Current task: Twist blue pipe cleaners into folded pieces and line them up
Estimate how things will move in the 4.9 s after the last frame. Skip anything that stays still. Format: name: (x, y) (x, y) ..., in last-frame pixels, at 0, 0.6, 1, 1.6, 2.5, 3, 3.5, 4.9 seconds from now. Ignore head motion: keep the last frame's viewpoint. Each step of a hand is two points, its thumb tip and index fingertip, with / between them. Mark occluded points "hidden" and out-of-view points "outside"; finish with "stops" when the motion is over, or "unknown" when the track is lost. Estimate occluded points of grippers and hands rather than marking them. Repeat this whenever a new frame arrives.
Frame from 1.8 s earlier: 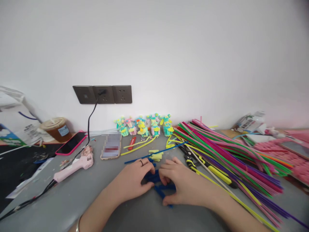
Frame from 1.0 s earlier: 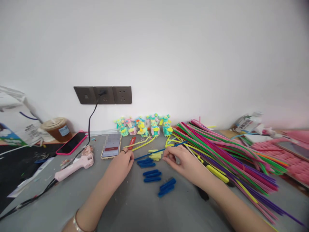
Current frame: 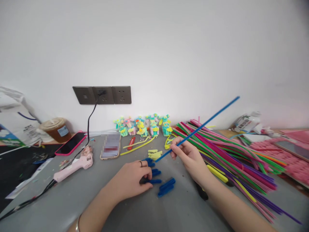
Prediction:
long blue pipe cleaner: (196, 131) (204, 144) (207, 149) (208, 155) (215, 166) (208, 164) (189, 157) (183, 145)
folded blue pipe cleaner piece: (153, 182) (149, 191) (150, 193) (156, 164) (154, 165) (156, 168) (158, 175) (153, 178)
left hand: (149, 185)/(150, 182) (153, 176)/(153, 175) (143, 193)/(147, 192) (155, 165)/(152, 161) (153, 161)/(150, 164) (152, 158)/(148, 163) (156, 164)/(152, 168) (156, 179)/(155, 176)
right hand: (171, 144)/(172, 148) (168, 147)/(171, 150) (167, 149)/(168, 149) (163, 159)/(167, 159) (161, 166)/(166, 167) (164, 171)/(167, 170) (167, 179)/(168, 180) (167, 154)/(167, 157)

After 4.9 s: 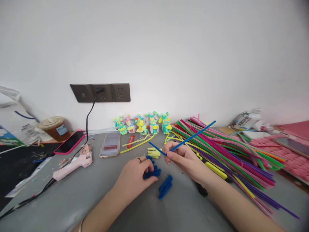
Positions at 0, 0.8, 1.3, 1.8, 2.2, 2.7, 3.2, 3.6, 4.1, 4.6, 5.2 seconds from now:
long blue pipe cleaner: (182, 142) (182, 138) (171, 145) (196, 146) (196, 147) (189, 152) (201, 172) (186, 164) (187, 165) (167, 153) (169, 150)
left hand: (155, 177)/(154, 174) (160, 165)/(153, 171) (169, 191)/(158, 192) (159, 167)/(158, 162) (154, 164)/(156, 163) (150, 154)/(148, 153) (154, 159)/(151, 156) (159, 163)/(156, 159) (154, 155)/(154, 166) (167, 181)/(161, 190) (167, 181)/(164, 189)
right hand: (166, 152)/(166, 154) (162, 157)/(161, 157) (161, 166)/(161, 164) (163, 154)/(168, 155) (163, 155)/(169, 156) (162, 155)/(167, 154) (158, 163)/(159, 166) (158, 161)/(162, 167) (155, 163)/(156, 164) (162, 175)/(162, 174) (160, 168)/(161, 162)

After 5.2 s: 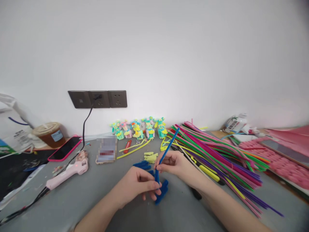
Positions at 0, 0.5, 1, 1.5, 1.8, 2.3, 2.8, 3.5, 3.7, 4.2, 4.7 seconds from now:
long blue pipe cleaner: (164, 155) (169, 153) (176, 163) (179, 172) (179, 166) (166, 159) (164, 158) (168, 156) (167, 154) (164, 152) (164, 155)
left hand: (162, 185)/(160, 193) (158, 171)/(158, 181) (155, 170)/(150, 173) (150, 163)/(147, 165) (153, 167)/(148, 169) (162, 186)/(145, 176) (162, 186)/(151, 178) (155, 176)/(158, 185) (154, 174)/(157, 186) (155, 175)/(157, 181) (157, 171)/(156, 177)
right hand: (155, 172)/(157, 167) (157, 166)/(159, 163) (152, 170)/(154, 172) (151, 169)/(155, 173) (152, 169)/(156, 171) (155, 170)/(158, 170) (153, 171)/(155, 169) (153, 165)/(155, 164) (152, 164)/(155, 163) (154, 162)/(157, 160) (154, 162)/(156, 161)

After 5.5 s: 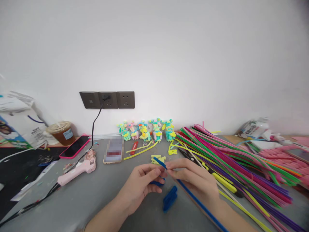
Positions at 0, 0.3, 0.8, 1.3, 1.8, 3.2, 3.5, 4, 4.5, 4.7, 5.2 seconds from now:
long blue pipe cleaner: (182, 185) (179, 192) (181, 185) (182, 185) (180, 182) (173, 190) (170, 192) (170, 200) (170, 201) (171, 202) (170, 180)
left hand: (162, 168)/(164, 171) (162, 171)/(161, 177) (161, 170)/(161, 177) (163, 171)/(162, 181) (162, 170)/(161, 177) (173, 206)/(171, 206) (176, 217)/(174, 218) (175, 231)/(174, 229) outside outside (175, 196)/(177, 200)
right hand: (173, 174)/(169, 180) (167, 177)/(162, 180) (165, 179)/(161, 179) (166, 180)/(161, 182) (166, 177)/(163, 178) (169, 200)/(171, 198) (166, 198)/(168, 195) (169, 210)/(170, 205) (168, 210)/(169, 200) (168, 210)/(170, 199) (166, 183)/(173, 179)

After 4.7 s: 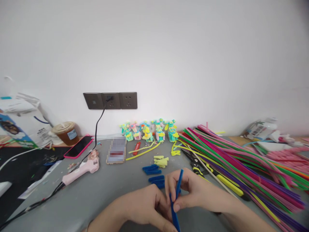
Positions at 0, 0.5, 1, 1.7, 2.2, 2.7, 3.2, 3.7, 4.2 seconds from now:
long blue pipe cleaner: (175, 204) (173, 181) (171, 176) (171, 171) (171, 173) (168, 177) (166, 179) (168, 179) (171, 185)
left hand: outside (180, 198)/(182, 202) (176, 189)/(176, 202) (166, 171)/(168, 176) (164, 170)/(164, 172) (166, 172)/(166, 170) (165, 173)/(164, 175) (175, 191)/(167, 191) (177, 198)/(171, 199)
right hand: (172, 212)/(174, 201) (170, 185)/(177, 181) (169, 175)/(172, 171) (169, 169)/(170, 168) (170, 175)/(169, 178) (168, 177)/(169, 182) (168, 181)/(172, 185) (171, 184)/(173, 185) (169, 183)/(181, 182)

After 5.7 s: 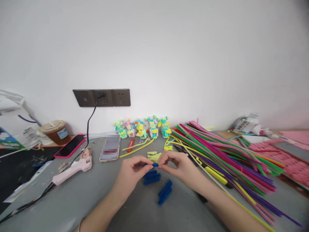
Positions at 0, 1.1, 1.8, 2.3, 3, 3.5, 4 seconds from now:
long blue pipe cleaner: (155, 165) (153, 183) (158, 186) (158, 186) (158, 186) (158, 186) hidden
cluster of folded blue pipe cleaners: hidden (146, 165) (150, 174) (152, 176) (152, 176) (152, 176) hidden
bundle of multicolored pipe cleaners: (225, 162) (225, 162) (225, 162) (225, 162) (225, 155) (193, 177) (190, 190)
left hand: (152, 165)/(153, 165) (143, 156)/(147, 157) (147, 162)/(151, 159) (146, 163)/(151, 159) (148, 163)/(152, 162) (153, 166)/(153, 168) (175, 204)/(176, 193)
right hand: (158, 164)/(161, 168) (163, 183)/(163, 182) (159, 179)/(163, 174) (175, 151)/(169, 149) (199, 142)/(199, 138) (198, 186)/(178, 164) (207, 198)/(188, 180)

